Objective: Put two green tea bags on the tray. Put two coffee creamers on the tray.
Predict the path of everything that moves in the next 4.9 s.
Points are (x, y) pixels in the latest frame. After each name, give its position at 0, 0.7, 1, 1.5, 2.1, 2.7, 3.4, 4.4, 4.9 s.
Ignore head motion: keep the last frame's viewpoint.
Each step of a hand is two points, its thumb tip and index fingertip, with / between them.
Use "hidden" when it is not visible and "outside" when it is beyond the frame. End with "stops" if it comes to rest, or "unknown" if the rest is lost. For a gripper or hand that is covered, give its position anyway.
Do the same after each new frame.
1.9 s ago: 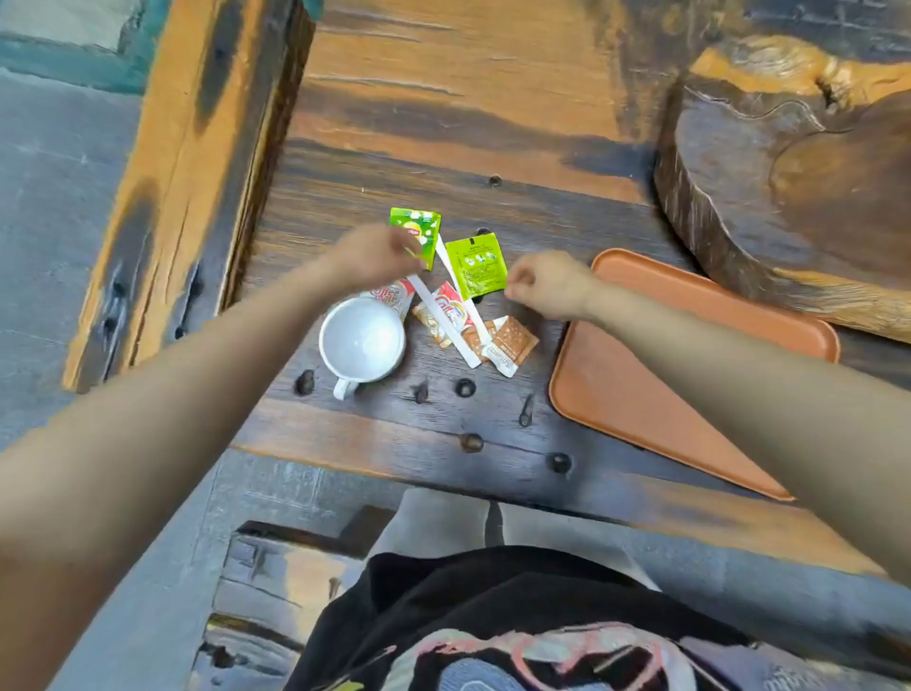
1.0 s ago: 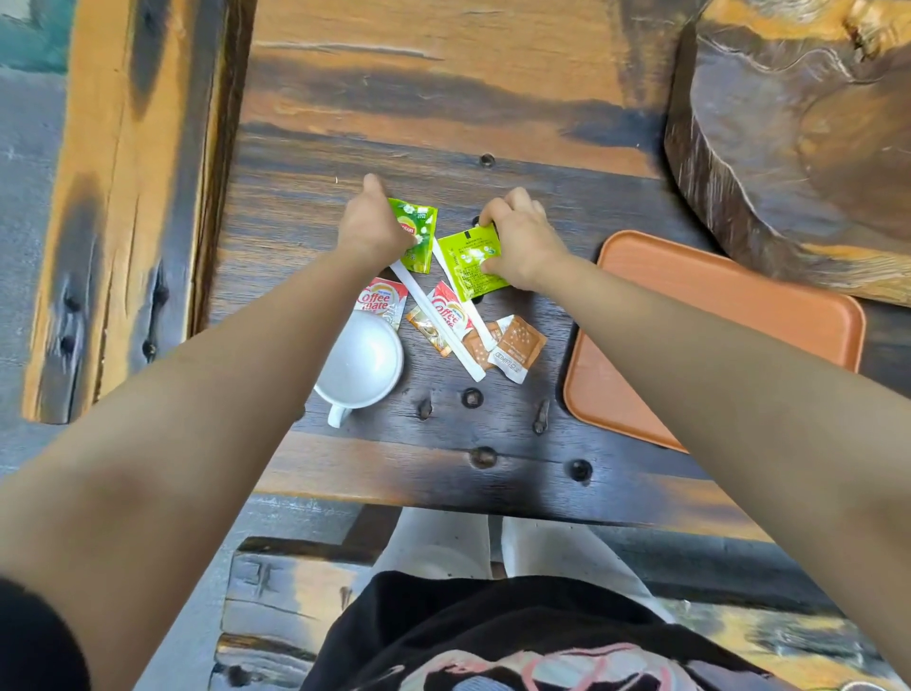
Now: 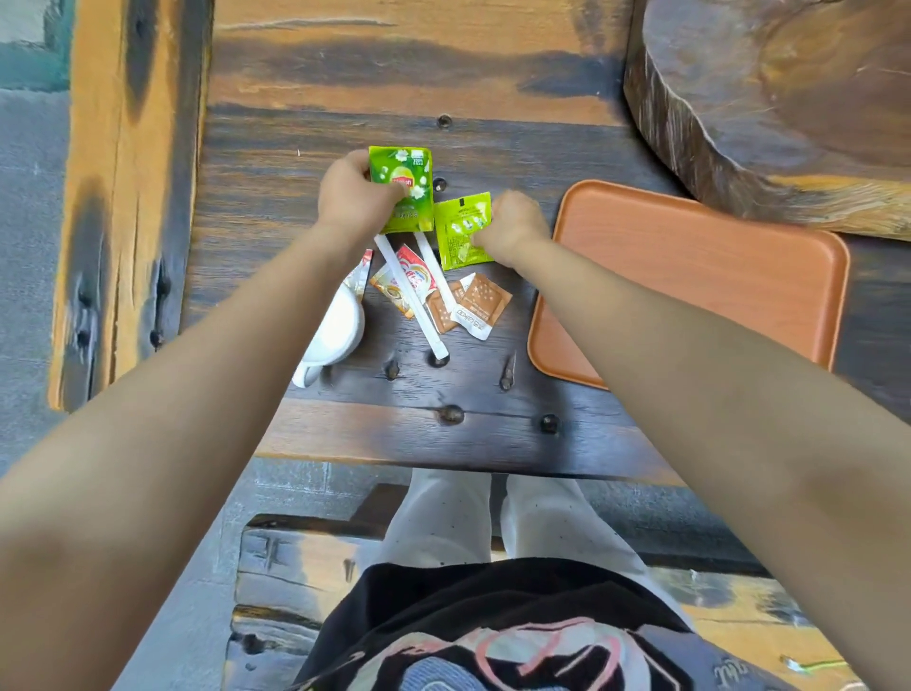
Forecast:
green tea bag: (401, 188) (619, 274) (628, 258) (617, 247) (617, 228) stops
green tea bag: (465, 231) (731, 259) (681, 248) (661, 258) (670, 236) stops
Coffee-mate creamer packet: (360, 271) (360, 271) (360, 271) (360, 271) (360, 271) (360, 271) (360, 271) (352, 168) (605, 270)
Coffee-mate creamer packet: (404, 279) (404, 279) (404, 279) (404, 279) (404, 279) (404, 279) (403, 279) (462, 217) (695, 289)
left hand: (407, 184)/(404, 172) (619, 271)/(611, 249) (632, 254)/(614, 224) (615, 275)/(620, 251) (626, 259)/(624, 229) (566, 251)/(565, 222) (349, 226)/(340, 197) (357, 177)/(342, 168) (612, 276)/(603, 273)
right hand: (480, 232)/(487, 229) (742, 273)/(736, 253) (684, 275)/(682, 243) (649, 290)/(651, 252) (652, 264)/(660, 229) (635, 256)/(638, 226) (416, 275)/(405, 245) (465, 201)/(465, 168) (703, 269)/(720, 250)

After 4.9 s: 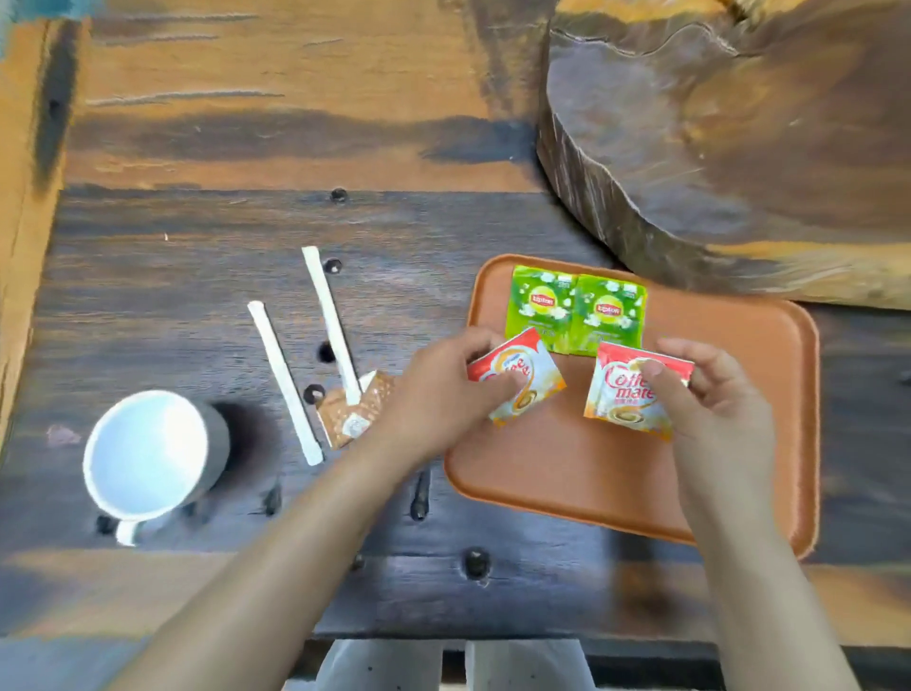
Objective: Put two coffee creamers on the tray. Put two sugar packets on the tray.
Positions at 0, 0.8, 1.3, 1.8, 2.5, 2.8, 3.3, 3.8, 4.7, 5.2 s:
Coffee-mate creamer packet: (517, 375) (547, 385) (543, 406) (543, 404) (542, 402) (539, 401) stops
Coffee-mate creamer packet: (638, 388) (618, 405) (607, 410) (609, 413) (609, 412) (604, 410) (618, 410) stops
brown sugar packet: (333, 422) (333, 422) (333, 422) (333, 422) (333, 422) (333, 422) hidden hidden (472, 446) (511, 466)
brown sugar packet: (367, 406) (367, 406) (367, 406) (367, 406) (367, 406) (367, 406) (367, 406) (366, 418) (559, 444) (652, 495)
left hand: (532, 376)/(522, 372) (553, 417)/(546, 387) (542, 432)/(544, 403) (540, 427)/(544, 398) (534, 426)/(542, 398) (531, 424)/(539, 399) (357, 386)/(361, 354) (345, 406)/(335, 388) (473, 441)/(479, 427) (505, 462)/(522, 439)
right hand: (645, 362)/(660, 341) (618, 386)/(620, 360) (593, 432)/(595, 401) (595, 435)/(598, 404) (593, 431)/(597, 402) (589, 429)/(593, 400) (488, 405)/(488, 379) (392, 406)/(366, 379) (552, 425)/(550, 396) (650, 475)/(657, 456)

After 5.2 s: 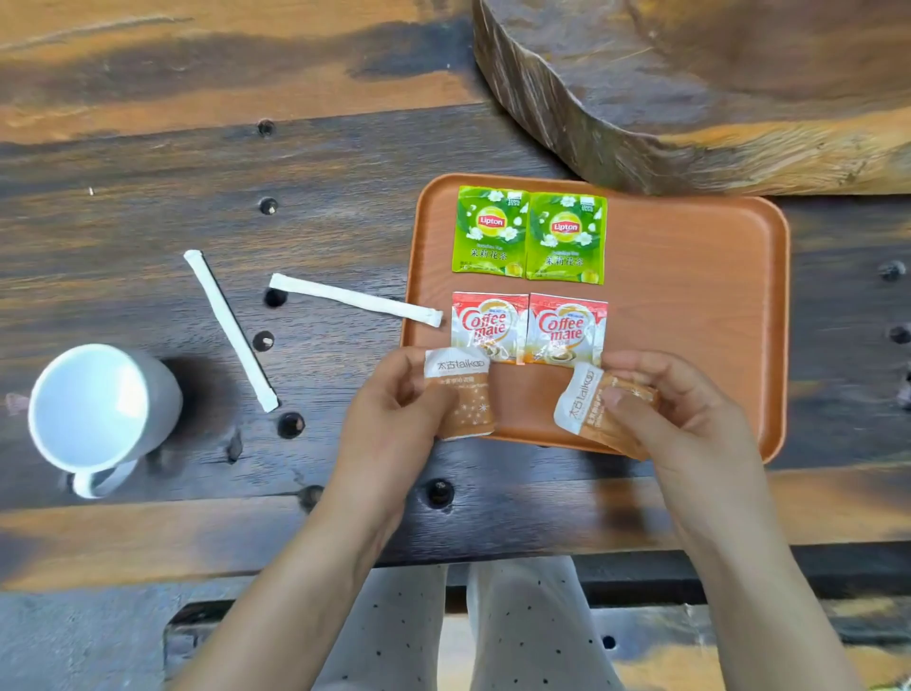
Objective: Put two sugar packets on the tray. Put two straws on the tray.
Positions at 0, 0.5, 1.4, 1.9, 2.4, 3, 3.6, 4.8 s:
brown sugar packet: (460, 392) (494, 403) (496, 403) (496, 400) (469, 400) stops
brown sugar packet: (605, 409) (602, 412) (561, 410) (551, 407) (539, 402) stops
white paper-wrapped straw: (231, 331) (231, 331) (231, 331) (231, 331) (231, 331) (218, 297) (261, 297) (655, 325)
white paper-wrapped straw: (356, 299) (356, 299) (356, 299) (356, 299) (356, 299) (338, 287) (361, 259) (781, 353)
left hand: (452, 389)/(464, 362) (488, 414)/(476, 369) (485, 412)/(491, 390) (489, 412)/(500, 369) (342, 354)/(346, 322) (247, 343)/(231, 326) (262, 333)/(265, 335) (663, 367)/(705, 361)
right hand: (601, 388)/(601, 365) (603, 396)/(598, 371) (562, 409)/(561, 379) (537, 407)/(545, 384) (488, 380)/(496, 353) (366, 282)/(353, 260) (368, 273)/(365, 290) (791, 354)/(785, 351)

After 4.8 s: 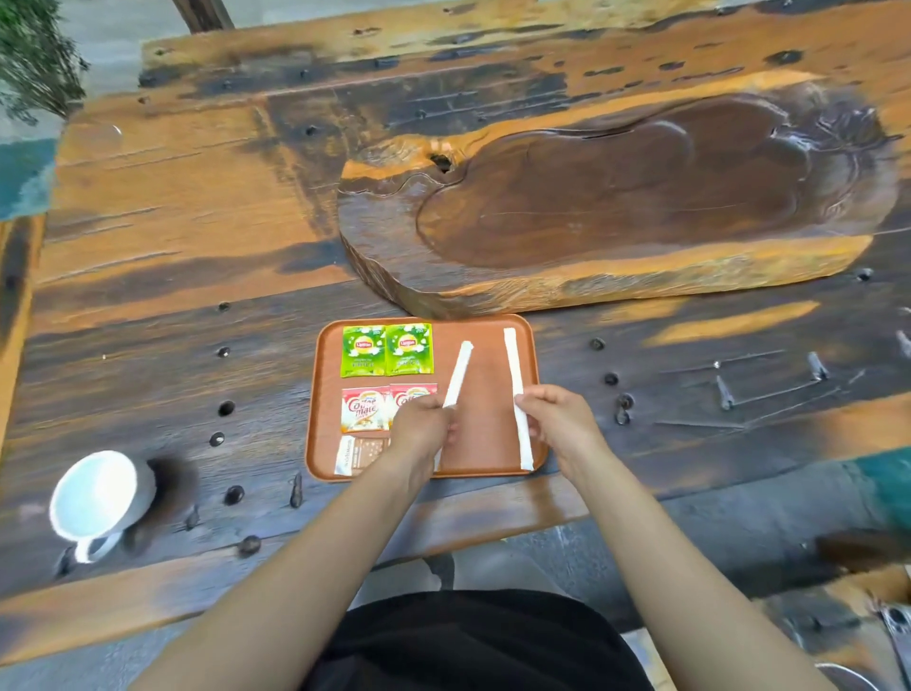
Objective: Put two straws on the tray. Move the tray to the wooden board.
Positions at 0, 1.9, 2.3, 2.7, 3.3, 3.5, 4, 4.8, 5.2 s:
white paper-wrapped straw: (453, 392) (466, 384) (467, 382) (621, 197) stops
white paper-wrapped straw: (518, 398) (500, 370) (501, 367) (657, 189) stops
orange-brown plastic tray: (426, 396) (426, 396) (426, 396) (426, 396) (426, 398) (425, 403) (445, 408) (551, 305) (568, 250)
left hand: (454, 414)/(466, 406) (474, 377)/(477, 390) (479, 378)/(480, 390) (391, 405)/(392, 374) (309, 426)/(314, 415) (299, 433)/(313, 416) (302, 442)/(315, 420) (445, 323)/(447, 304) (489, 257)/(490, 243)
right hand: (517, 397)/(513, 395) (508, 392)/(504, 364) (511, 390)/(509, 365) (554, 378)/(549, 369) (543, 422)/(534, 421) (546, 438)/(534, 426) (562, 452)/(559, 433) (700, 302)/(692, 290) (719, 223)/(712, 214)

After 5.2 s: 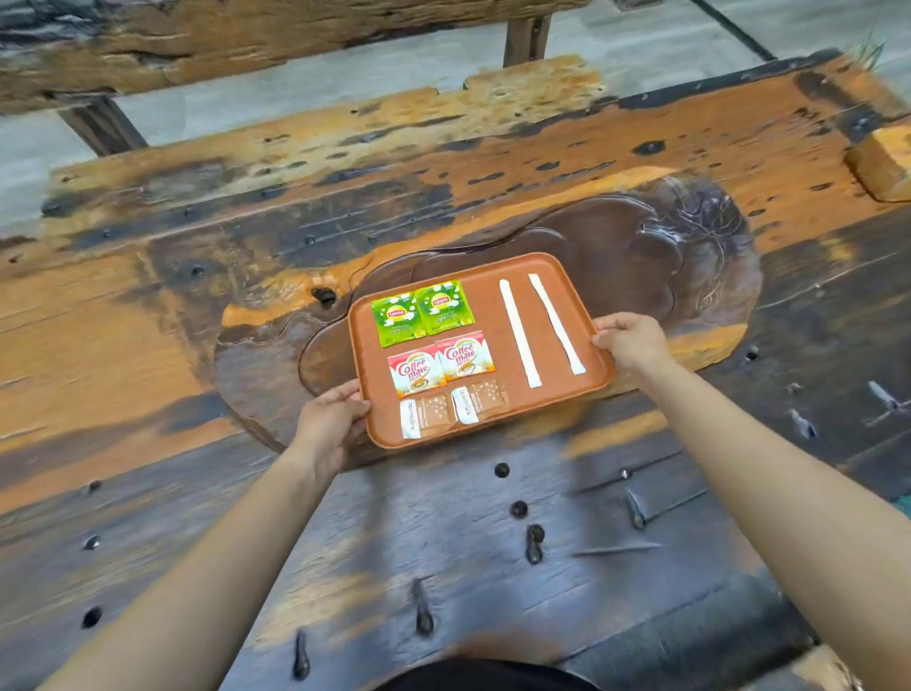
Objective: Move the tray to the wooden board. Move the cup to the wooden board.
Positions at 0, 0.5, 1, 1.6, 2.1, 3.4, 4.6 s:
orange-brown plastic tray: (478, 349) (477, 333) (474, 334) (475, 328) (498, 298) stops
white cup: outside outside outside outside outside outside (325, 371)
left hand: (368, 408)/(372, 387) (384, 377)/(382, 360) (377, 377)/(372, 361) (364, 405)/(359, 381) (263, 572)/(253, 533) outside (282, 404)/(288, 416)
right hand: (596, 339)/(589, 328) (583, 298)/(573, 291) (571, 299)/(563, 290) (565, 302)/(560, 293) (354, 450)/(342, 450) (205, 607)/(198, 562) (438, 495)/(439, 457)

